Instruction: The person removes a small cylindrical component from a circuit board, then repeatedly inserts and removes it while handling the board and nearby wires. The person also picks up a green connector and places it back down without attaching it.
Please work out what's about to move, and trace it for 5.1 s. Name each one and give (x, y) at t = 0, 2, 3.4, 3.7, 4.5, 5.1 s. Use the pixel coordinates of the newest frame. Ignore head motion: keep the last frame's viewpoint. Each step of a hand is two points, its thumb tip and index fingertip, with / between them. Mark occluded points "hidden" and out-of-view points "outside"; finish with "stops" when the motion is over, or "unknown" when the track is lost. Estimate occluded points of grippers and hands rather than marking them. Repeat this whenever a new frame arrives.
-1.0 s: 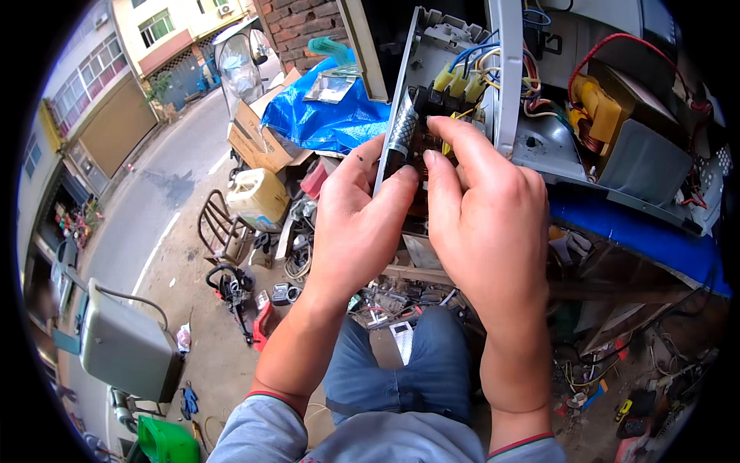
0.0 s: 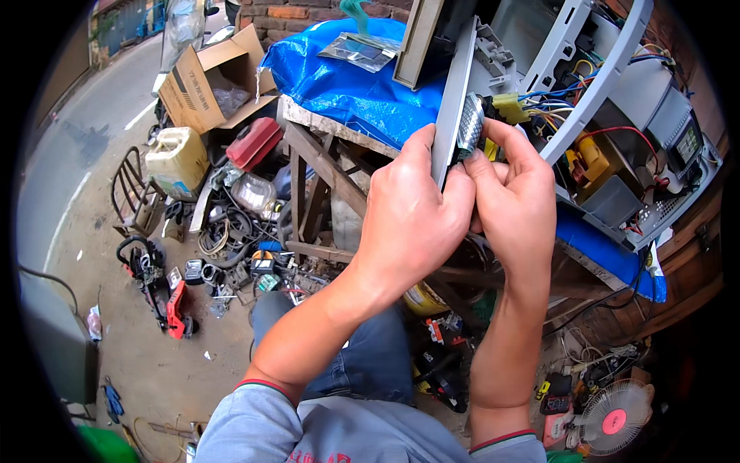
grey control panel with brown circuit board: (476, 125) (476, 145) (482, 157) (483, 157) (481, 156) (475, 149)
curled green and silver ribbon cable: (469, 125) (487, 128) stops
left hand: (459, 169)/(442, 138) (473, 230)/(422, 133) (491, 244)/(434, 141) (496, 238)/(437, 139) (493, 237)/(437, 138) (486, 213)/(444, 136)
right hand: (467, 150)/(467, 129) (488, 199)/(491, 191) (500, 204)/(500, 194) (499, 204)/(500, 194) (502, 198)/(515, 172) (480, 176)/(510, 88)

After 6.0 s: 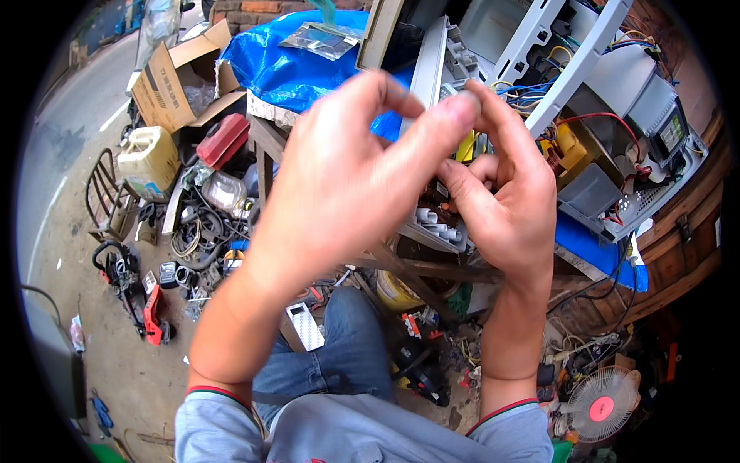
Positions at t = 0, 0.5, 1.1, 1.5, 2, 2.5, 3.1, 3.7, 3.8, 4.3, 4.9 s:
grey control panel with brown circuit board: (449, 153) (439, 153) (437, 143) (437, 144) (436, 139) (434, 139) (433, 140) (437, 141) (435, 142) stops
left hand: (458, 140)/(407, 111) (471, 124)/(450, 95) (462, 119)/(451, 113) (468, 114)/(455, 116) (450, 115)/(460, 120) (434, 115)/(454, 120) (460, 116)/(454, 119) (462, 117)/(451, 118) (461, 114)/(451, 115) (462, 114)/(453, 125) (460, 114)/(448, 128)
right hand: (446, 167)/(472, 86) (445, 168)/(476, 89) (448, 164)/(477, 101) (451, 161)/(462, 137) (450, 160)/(462, 142) (450, 154)/(457, 136) (449, 155)/(455, 140) (444, 162)/(453, 134) (444, 162)/(451, 134) (458, 154)/(462, 137) (450, 155)/(457, 147)

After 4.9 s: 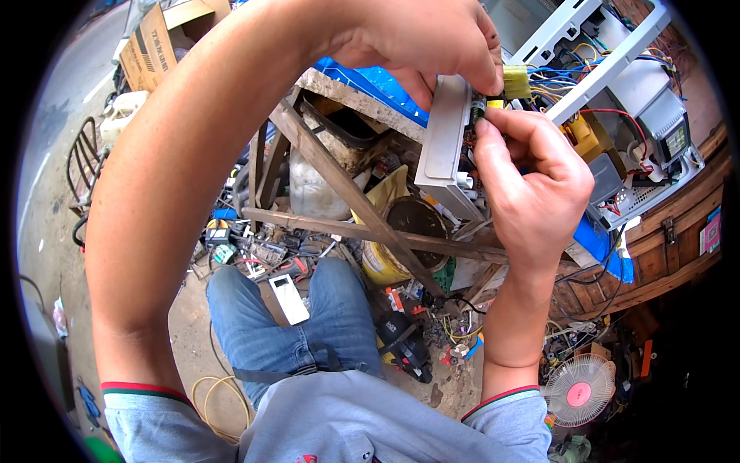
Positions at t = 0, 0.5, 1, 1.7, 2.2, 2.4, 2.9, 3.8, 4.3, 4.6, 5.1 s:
curled green and silver ribbon cable: (478, 104) (476, 105) (468, 107) (446, 101) (441, 101) (441, 102) (441, 103) (444, 97) (445, 98) (434, 102) (433, 95)
left hand: (500, 87)/(482, 99) (507, 94)/(481, 100) (513, 105)/(471, 102) (473, 93)/(457, 85) (468, 96)/(450, 79) (467, 95)/(449, 78) (474, 90)/(450, 76) (476, 86)/(452, 78) (477, 88)/(450, 77) (468, 89)/(444, 76) (460, 85)/(446, 69)
right hand: (479, 125)/(487, 118) (482, 126)/(488, 120) (479, 130)/(483, 114) (460, 131)/(494, 70) (455, 131)/(491, 72) (453, 132)/(490, 76) (479, 118)/(476, 71) (493, 136)/(500, 95) (464, 118)/(491, 93) (453, 123)/(485, 83) (469, 146)/(509, 100)

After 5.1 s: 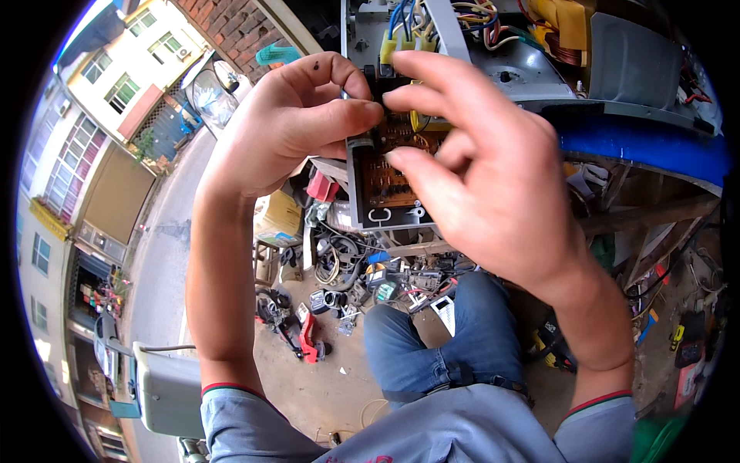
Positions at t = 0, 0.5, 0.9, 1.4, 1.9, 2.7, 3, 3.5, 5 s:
grey control panel with brown circuit board: (395, 125) (398, 131) (385, 140) (386, 139) (387, 139) (371, 140) (376, 138) (380, 134) (400, 115)
curled green and silver ribbon cable: (360, 137) (347, 130) (323, 130) (321, 131) (330, 113) (313, 120) (324, 117) (334, 115) (384, 119)
left hand: (371, 109)/(360, 102) (360, 113)/(352, 100) (320, 157)/(333, 108) (313, 171)/(327, 109) (321, 114)/(312, 87) (318, 125)/(328, 103) (312, 151)/(332, 117) (321, 151)/(334, 124) (391, 88)/(398, 93)
right hand: (417, 156)/(411, 82) (452, 194)/(437, 170) (434, 186)/(413, 159) (428, 184)/(409, 155) (422, 186)/(407, 156) (395, 193)/(389, 155) (402, 186)/(392, 156) (410, 174)/(398, 158) (402, 119)/(403, 86)

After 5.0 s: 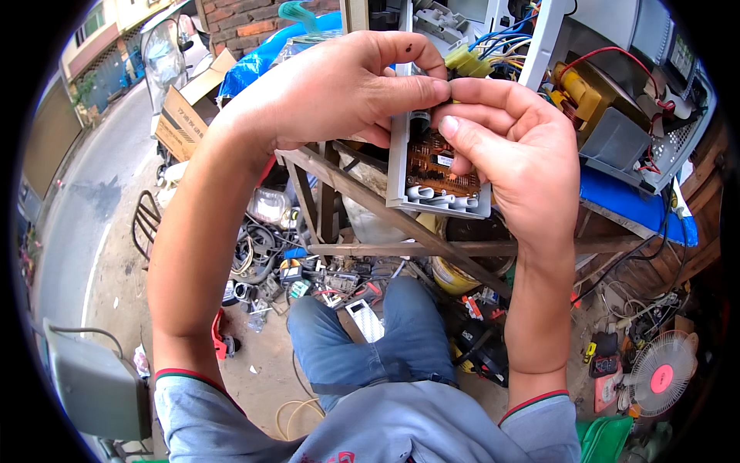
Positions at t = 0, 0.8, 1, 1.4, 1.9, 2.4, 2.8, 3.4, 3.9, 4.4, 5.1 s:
grey control panel with brown circuit board: (437, 116) (439, 113) (440, 113) (440, 115) (444, 116) (447, 118) (451, 118) (450, 121) (446, 121) (440, 123) (419, 130)
curled green and silver ribbon cable: (419, 113) (422, 114) (425, 111) (428, 116) (433, 114) (441, 94) (442, 91) (444, 95) (438, 93) (435, 129) (434, 114)
left hand: (446, 90)/(436, 95) (449, 94)/(438, 96) (449, 89)/(437, 91) (446, 95)/(438, 98) (460, 90)/(449, 86) (471, 103)/(451, 77) (460, 111)/(455, 79) (459, 114)/(450, 81) (459, 117)/(454, 84) (458, 109)/(443, 106) (444, 101)/(461, 108)
right hand: (447, 120)/(446, 92) (441, 116)/(445, 81) (446, 118)/(445, 83) (440, 126)/(439, 79) (450, 120)/(459, 64) (446, 162)/(448, 59) (461, 156)/(457, 54) (469, 155)/(456, 58) (468, 143)/(465, 66) (451, 139)/(445, 133) (449, 113)/(448, 111)

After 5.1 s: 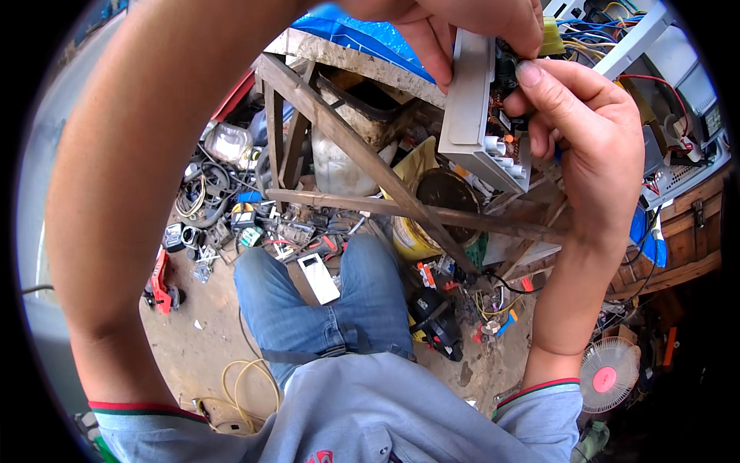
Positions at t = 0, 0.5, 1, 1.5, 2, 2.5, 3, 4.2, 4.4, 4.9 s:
curled green and silver ribbon cable: (506, 63) (506, 66) (507, 53) (502, 52) (495, 62) (494, 61) (492, 65) (470, 60) stops
left hand: (555, 54)/(538, 68) (557, 61)/(527, 72) (546, 49)/(517, 56) (550, 55)/(521, 66) (554, 61)/(520, 69) (547, 63)/(517, 72) (541, 64)/(505, 73) (511, 49)/(484, 54) (510, 47)/(483, 52) (505, 49)/(478, 52)
right hand: (521, 68)/(507, 67) (522, 91)/(523, 72) (506, 75)/(505, 77) (501, 77)/(496, 79) (502, 94)/(505, 75) (498, 96)/(501, 77) (501, 98)/(503, 81) (491, 95)/(493, 79) (486, 106)/(495, 88) (484, 102)/(490, 82)

